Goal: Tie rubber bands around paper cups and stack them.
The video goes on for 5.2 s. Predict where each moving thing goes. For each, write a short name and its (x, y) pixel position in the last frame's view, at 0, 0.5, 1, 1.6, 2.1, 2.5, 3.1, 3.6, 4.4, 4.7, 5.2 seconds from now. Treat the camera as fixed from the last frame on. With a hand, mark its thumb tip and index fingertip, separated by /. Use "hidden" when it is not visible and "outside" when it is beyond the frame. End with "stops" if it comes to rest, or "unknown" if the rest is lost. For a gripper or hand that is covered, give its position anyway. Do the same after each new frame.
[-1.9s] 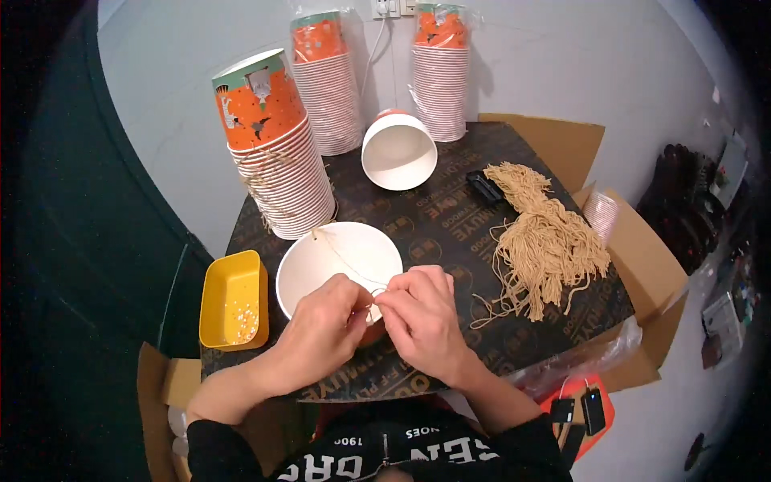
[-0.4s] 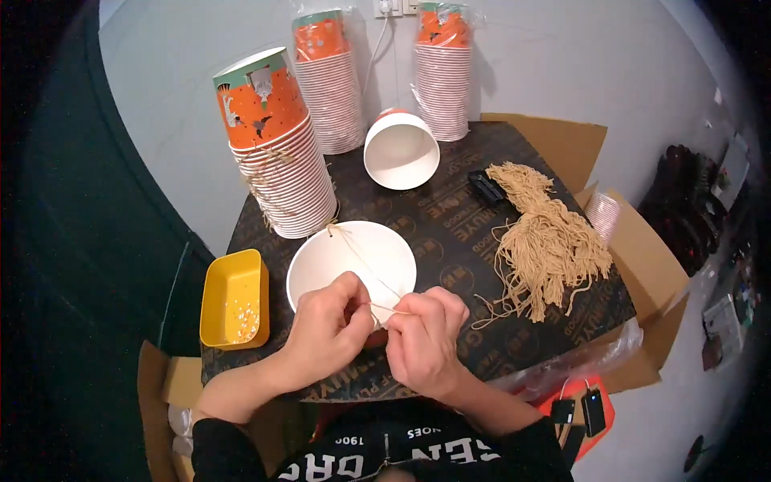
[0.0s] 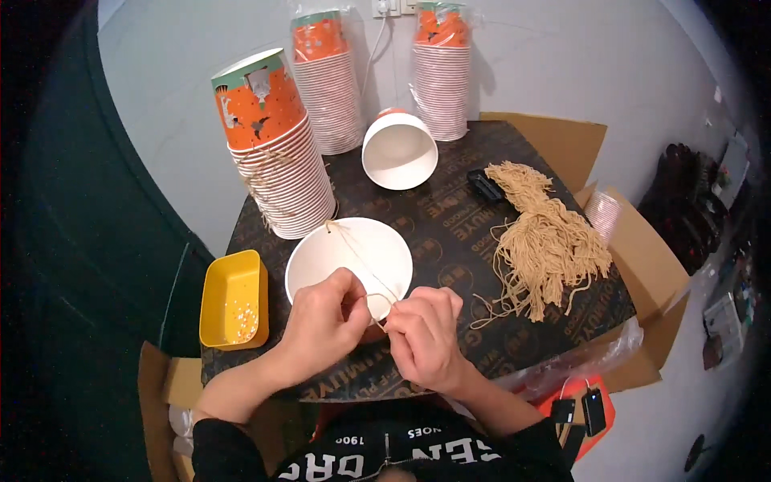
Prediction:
orange and white paper cup: (348, 268) (349, 269) (342, 273) (340, 273) (340, 274) (338, 274) (338, 274) (338, 276) (355, 278) (304, 262) (150, 150)
piece of tan twine: (376, 278) (372, 280) (365, 280) (367, 284) (363, 287) (361, 287) (361, 287) (391, 276) (402, 310) (267, 327) hidden
left hand: (362, 303)/(355, 301) (359, 320)/(353, 312) (363, 333)/(360, 328) (368, 329)/(365, 325) (367, 327)/(363, 323) (367, 332)/(369, 321) (365, 329)/(364, 327) (351, 331)/(354, 331) (299, 286)/(294, 304) (236, 249)/(227, 263) (137, 116)/(134, 118)
right hand: (390, 331)/(389, 323) (389, 314)/(389, 314) (383, 311)/(383, 310) (384, 325)/(382, 320) (382, 325)/(382, 321) (384, 322)/(383, 318) (383, 322)/(382, 317) (394, 320)/(402, 313) (399, 351)/(389, 336) (441, 324)/(427, 297) (429, 326)/(421, 320)

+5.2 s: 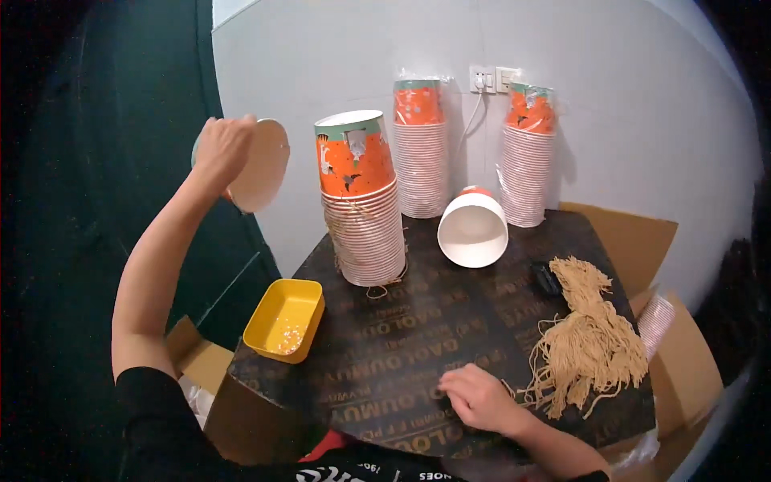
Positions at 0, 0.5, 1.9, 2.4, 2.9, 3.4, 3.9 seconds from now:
orange and white paper cup: (251, 166) (311, 92) (354, 154) stops
orange and white paper cup: (472, 233) (472, 233) (472, 233) (468, 235) (452, 250) (438, 265) (432, 288)
left hand: (245, 134)/(241, 134) (362, 102)/(361, 101) (450, 202)/(453, 197) (448, 205)/(448, 201) (429, 220)/(432, 215) (415, 239)/(407, 238) (390, 263)/(387, 272)
right hand: (451, 396)/(446, 388) (452, 404)/(446, 398) (446, 410)/(441, 403) (447, 411)/(442, 403) (448, 410)/(443, 402) (451, 405)/(446, 398) (482, 378)/(477, 372)

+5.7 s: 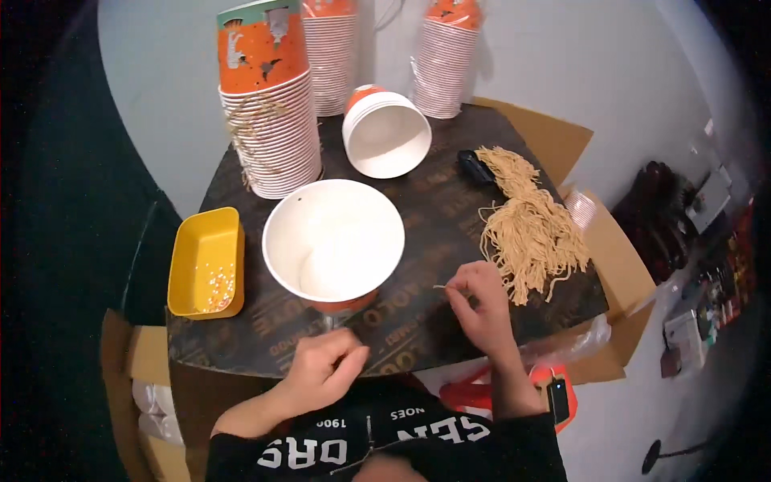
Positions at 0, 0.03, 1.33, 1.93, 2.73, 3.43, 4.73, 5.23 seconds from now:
orange and white paper cup: (334, 246) (334, 246) (334, 246) (334, 246) (325, 242) stops
piece of tan twine: (448, 287) (441, 290) (467, 306) (465, 305) (454, 307) (448, 308) (406, 308) (386, 266)
left hand: (363, 352)/(354, 360) (367, 350)/(358, 357) (328, 332)/(327, 347) (342, 272)/(364, 243) (359, 281)/(350, 284) (349, 245)/(365, 240) (379, 276)/(372, 278) (372, 275)/(369, 278)
right hand: (451, 294)/(453, 286) (446, 297)/(448, 290) (390, 307)/(398, 308) (381, 292)/(387, 293) (373, 300)/(377, 296) (369, 288)/(370, 287) (393, 278)/(386, 288) (402, 281)/(397, 265)

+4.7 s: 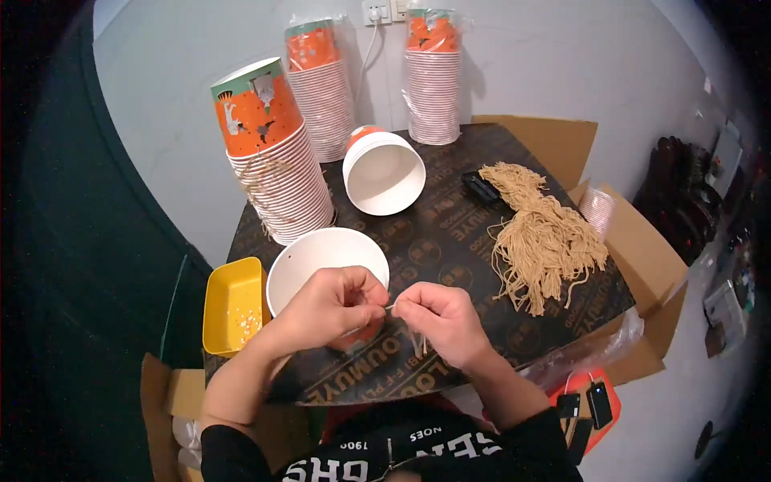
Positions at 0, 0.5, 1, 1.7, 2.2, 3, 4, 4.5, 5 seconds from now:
orange and white paper cup: (328, 277) (330, 279) (332, 278) (331, 279) (333, 275) (337, 273) stops
piece of tan twine: (413, 331) (390, 294) (388, 285) (382, 299) (379, 295) (377, 302) (376, 310) stops
left hand: (384, 305)/(378, 307) (379, 304)/(376, 307) (379, 306)/(374, 306) (375, 313)/(370, 307) (368, 307)/(363, 298) (362, 302)/(352, 298) (367, 318)/(362, 312) (369, 312)/(363, 307) (365, 311)/(360, 307)
right hand: (398, 305)/(394, 315) (408, 307)/(400, 293) (390, 308)/(392, 302) (390, 303)/(384, 292) (392, 297)/(382, 282) (389, 322)/(386, 315) (383, 302)/(383, 300) (378, 315)/(379, 306) (382, 314)/(373, 314)

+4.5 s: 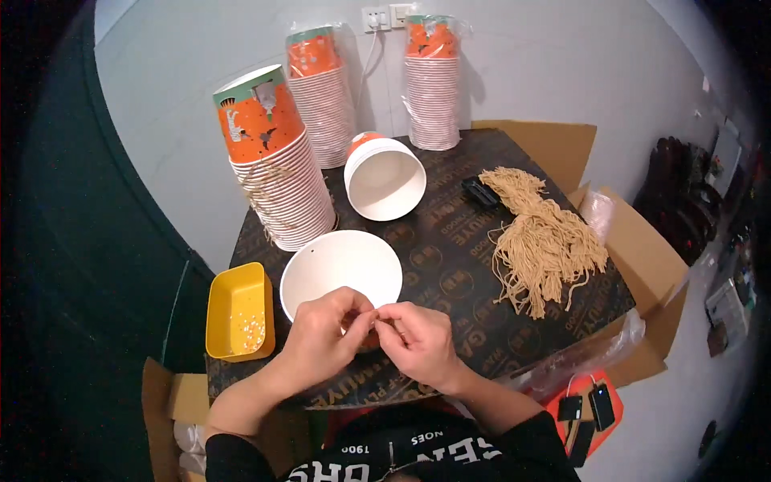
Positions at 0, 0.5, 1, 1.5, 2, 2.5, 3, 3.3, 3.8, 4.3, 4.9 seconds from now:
orange and white paper cup: (341, 278) (345, 278) (344, 280) (343, 279) (351, 289) (342, 288) (353, 290) stops
piece of tan twine: (375, 315) (373, 316) (410, 330) (420, 328) (457, 312) (437, 288) (427, 292) (416, 287) (413, 288) (406, 283) (406, 276)
left hand: (371, 316)/(365, 311) (367, 315)/(362, 311) (364, 318)/(362, 317) (347, 312)/(351, 312) (288, 305)/(301, 296) (405, 312)/(414, 280) (420, 354)/(414, 353) (407, 371)/(400, 371) (369, 359)/(368, 358) (356, 358)/(355, 360) (347, 322)/(352, 302)
right hand: (380, 319)/(381, 310) (383, 318)/(375, 318) (427, 325)/(429, 306) (449, 323)/(445, 319) (496, 293)/(481, 287) (484, 300)/(467, 300) (472, 300)/(458, 298) (427, 356)/(414, 339) (410, 355)/(414, 356) (401, 348)/(408, 355) (393, 339)/(402, 347)

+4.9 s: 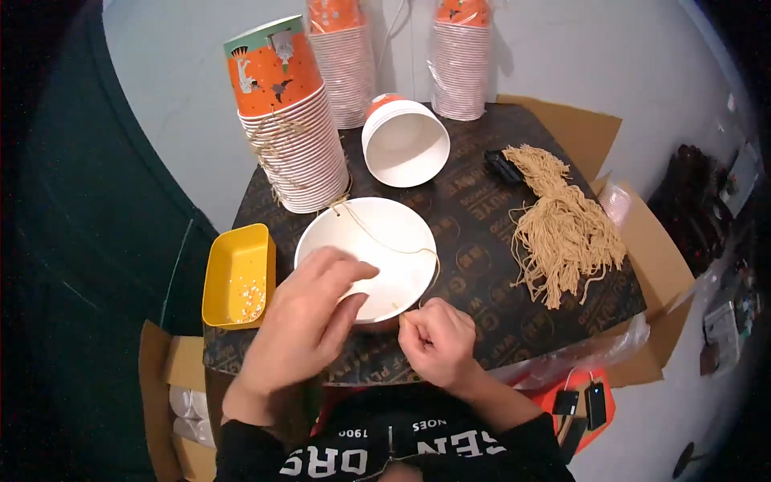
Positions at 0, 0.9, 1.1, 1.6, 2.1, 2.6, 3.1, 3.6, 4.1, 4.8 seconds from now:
piece of tan twine: (424, 251) (413, 259) (416, 258) (364, 236) (399, 245) stops
left hand: (357, 299)/(364, 277) (398, 301)/(387, 311) (404, 296)/(397, 305) (410, 292)/(404, 298) (402, 296)/(394, 293) (404, 297)/(392, 288) (401, 289)/(389, 284) (397, 296)/(385, 290) (392, 291)/(387, 277) (392, 296)/(384, 288)
right hand: (403, 319)/(414, 329) (403, 318)/(405, 311) (421, 306)/(421, 297) (413, 290)/(403, 276) (420, 291)/(413, 275) (412, 296)/(410, 279) (411, 290)/(417, 288) (414, 291)/(413, 281) (410, 292)/(408, 282) (408, 290)/(408, 281)

